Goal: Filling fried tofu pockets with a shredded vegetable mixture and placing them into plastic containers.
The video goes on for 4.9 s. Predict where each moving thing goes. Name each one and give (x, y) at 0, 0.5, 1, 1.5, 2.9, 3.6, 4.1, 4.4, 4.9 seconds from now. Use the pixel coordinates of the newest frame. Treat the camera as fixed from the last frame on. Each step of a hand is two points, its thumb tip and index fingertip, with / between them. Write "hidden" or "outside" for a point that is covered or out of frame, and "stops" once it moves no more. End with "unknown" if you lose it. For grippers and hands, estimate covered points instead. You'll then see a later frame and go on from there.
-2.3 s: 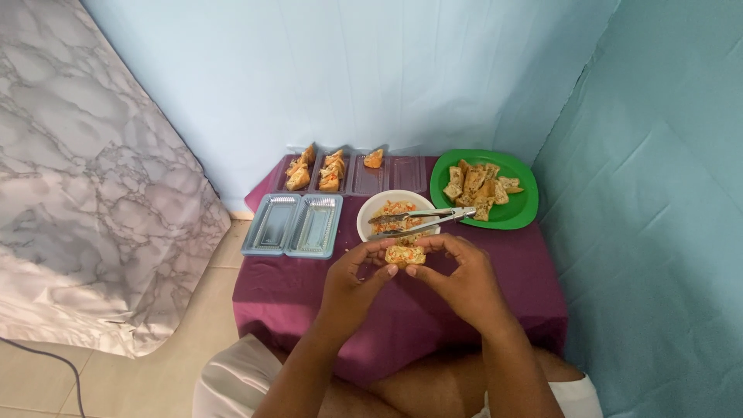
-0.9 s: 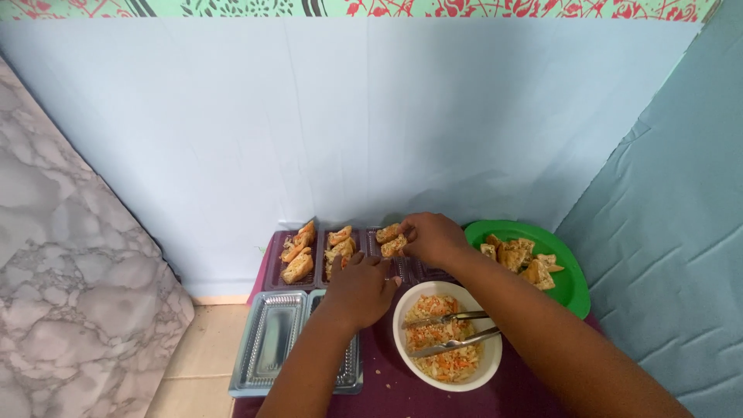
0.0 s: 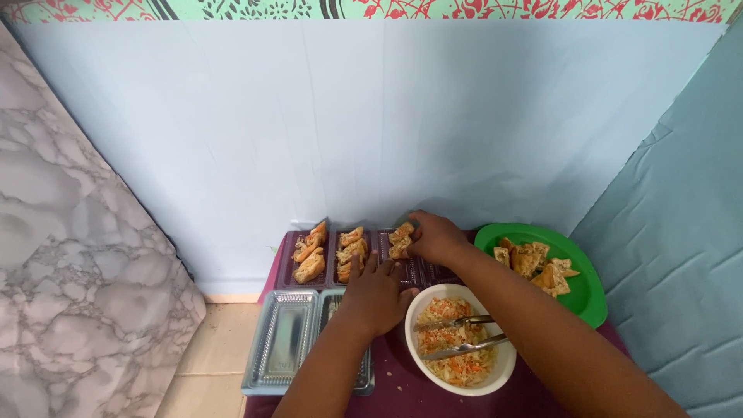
stuffed fried tofu pocket: (401, 247) (397, 248) (391, 256) (391, 256) (391, 256) (391, 256) (391, 256) (391, 256) (375, 256)
stuffed fried tofu pocket: (401, 233) (401, 233) (401, 233) (401, 233) (401, 233) (401, 233) (401, 233) (401, 233) (371, 244)
left hand: (413, 289)/(396, 268) (413, 287)/(394, 267) (407, 285)/(393, 269) (418, 276)/(394, 267) outside/(461, 363) outside/(463, 379) (460, 413)/(441, 361) (376, 309)/(372, 289) (378, 293)/(371, 279)
right hand: (407, 254)/(410, 220) (400, 254)/(408, 225) (405, 279)/(407, 227) (465, 369)/(480, 323) (484, 410)/(487, 378) (476, 401)/(485, 373) (487, 394)/(489, 366) (409, 305)/(403, 268) (379, 265)/(370, 226)

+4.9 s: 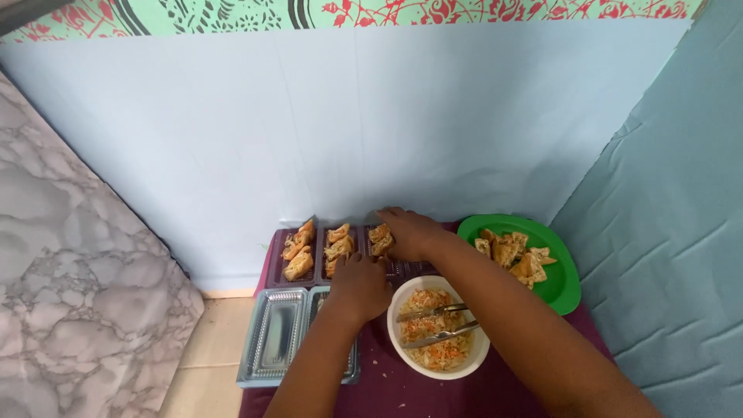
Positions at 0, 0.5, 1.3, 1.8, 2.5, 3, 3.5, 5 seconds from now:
stuffed fried tofu pocket: (382, 245) (383, 249) (389, 250) (401, 235) (400, 223) (404, 222) (419, 240) (382, 242)
stuffed fried tofu pocket: (378, 232) (382, 237) (389, 239) (403, 224) (405, 214) (409, 213) (420, 230) (382, 230)
left hand: (387, 284)/(378, 269) (380, 283)/(377, 275) (370, 281)/(368, 279) (366, 276)/(366, 278) (374, 272)/(380, 264) (376, 267)/(384, 263) (372, 275)/(381, 271) (377, 287)/(376, 288)
right hand: (387, 254)/(377, 213) (387, 256)/(384, 231) (394, 260)/(392, 234) (407, 244)/(408, 215) (403, 234)/(408, 206) (405, 234)/(411, 206) (422, 250)/(423, 222) (386, 245)/(382, 214)

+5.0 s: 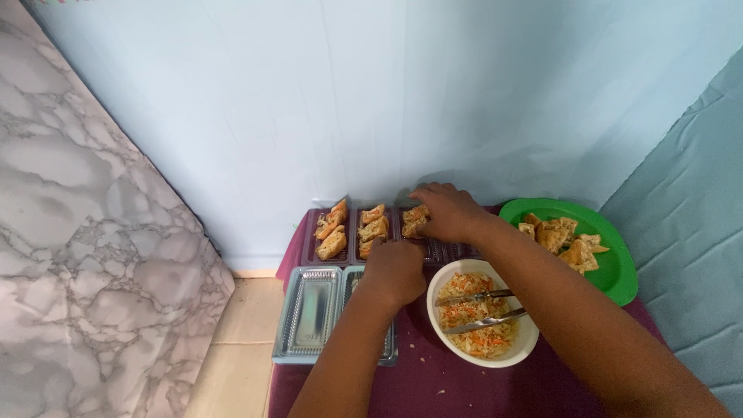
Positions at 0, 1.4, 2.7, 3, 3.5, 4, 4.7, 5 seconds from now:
stuffed fried tofu pocket: (414, 226) hidden (415, 245) stops
left hand: (413, 273)/(410, 275) (432, 232)/(428, 194) outside/(539, 375) outside/(509, 358) outside/(470, 370) outside/(469, 381) outside outside
right hand: (418, 229)/(412, 197) (434, 227)/(429, 196) (569, 375)/(525, 314) (586, 414)/(528, 326) outside/(556, 388) outside outside outside/(603, 399)

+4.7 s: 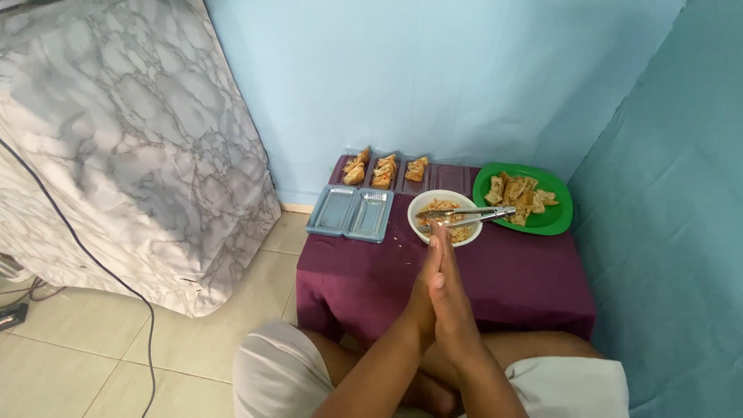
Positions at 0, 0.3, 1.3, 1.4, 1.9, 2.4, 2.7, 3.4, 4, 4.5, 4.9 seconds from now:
metal tongs: (468, 215) (468, 215) (474, 227) (478, 227) (484, 220) (491, 220) (480, 222) (481, 228) (488, 239) (491, 230) (485, 226)
left hand: (439, 269)/(475, 244) (446, 272)/(470, 240) (449, 243)/(434, 203) (443, 238)/(430, 201) (428, 229)/(419, 200) (422, 224)/(412, 200) (424, 223)/(415, 200) stops
right hand: (439, 277)/(438, 228) (499, 263)/(500, 239) (477, 228)/(478, 212) (477, 236)/(483, 214) (472, 226)/(483, 207) (483, 221)/(496, 206) (473, 220)/(483, 216) (479, 226)/(487, 218) (482, 242)/(486, 228) (484, 226)/(492, 221) (475, 225)/(482, 218)

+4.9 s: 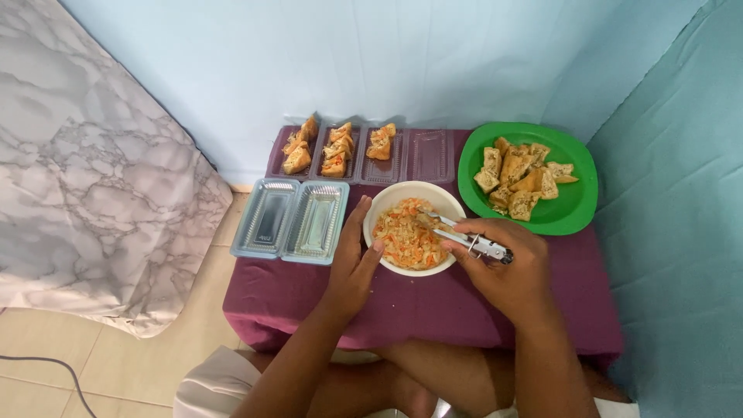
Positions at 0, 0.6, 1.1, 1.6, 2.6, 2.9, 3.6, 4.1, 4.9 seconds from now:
metal tongs: (464, 236) (479, 250) (480, 226) (475, 225) stops
left hand: (378, 241)/(370, 202) (379, 242)/(370, 202) (371, 242)/(366, 201) (348, 247)/(347, 215) (367, 237)/(369, 187) (337, 231)/(354, 212) (345, 226)/(362, 178) (341, 229)/(353, 185) (356, 261)/(361, 249)
right hand: (447, 242)/(457, 232) (466, 262)/(474, 239) (464, 232)/(484, 219) (469, 222)/(490, 214) (462, 224)/(484, 216) stops

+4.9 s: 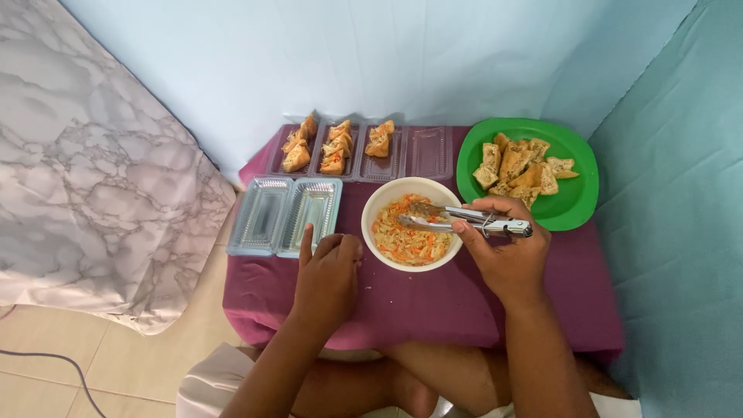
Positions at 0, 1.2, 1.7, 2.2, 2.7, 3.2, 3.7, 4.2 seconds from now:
metal tongs: (467, 221) (444, 171) (432, 181) (445, 180) (461, 184) (464, 169) (454, 184) (462, 174)
left hand: (354, 260)/(359, 248) (372, 214)/(359, 185) (362, 206)/(365, 182) (363, 215)/(370, 186) (368, 206)/(377, 190) (390, 173)/(402, 175) (379, 178)/(397, 179) (381, 182)/(400, 187)
right hand: (458, 219)/(479, 209) (437, 168)/(454, 157) (415, 186)/(421, 181) (430, 189)/(433, 175) (446, 192)/(445, 176) (447, 179)/(446, 163) (442, 197)/(442, 185) (449, 176)/(451, 163)

